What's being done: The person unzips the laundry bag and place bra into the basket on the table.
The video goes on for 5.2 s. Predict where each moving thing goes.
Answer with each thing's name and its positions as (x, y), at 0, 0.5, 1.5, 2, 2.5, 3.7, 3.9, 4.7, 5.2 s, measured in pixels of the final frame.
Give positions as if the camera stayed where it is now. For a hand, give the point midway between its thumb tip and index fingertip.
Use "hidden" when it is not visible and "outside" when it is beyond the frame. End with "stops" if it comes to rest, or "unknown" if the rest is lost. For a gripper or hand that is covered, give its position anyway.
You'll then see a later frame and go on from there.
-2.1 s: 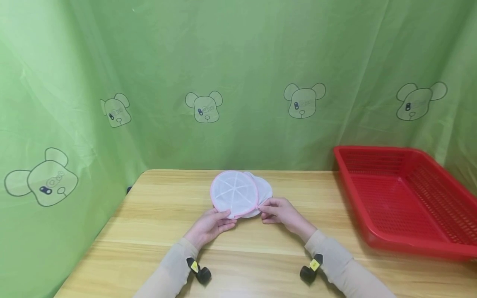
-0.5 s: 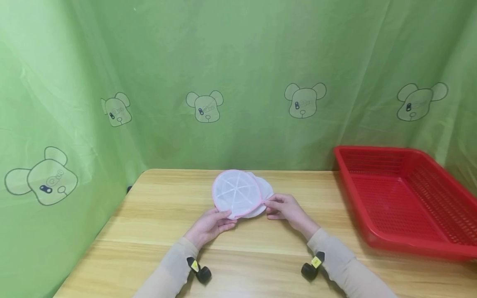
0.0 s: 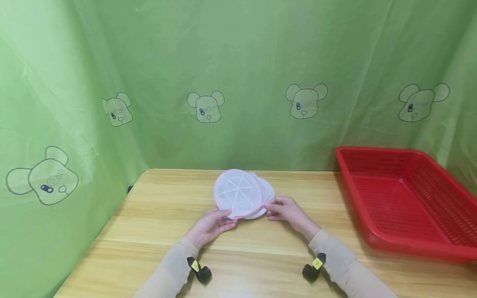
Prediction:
right hand: (276, 206) (274, 209) (268, 216) (269, 216) (269, 214) (272, 210) stops

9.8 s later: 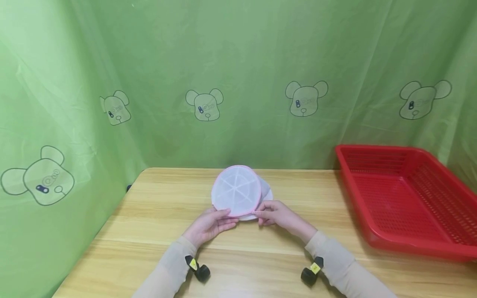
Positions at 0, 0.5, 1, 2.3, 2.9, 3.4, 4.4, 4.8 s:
right hand: (267, 214) (268, 212) (270, 211) (271, 210) (272, 208) stops

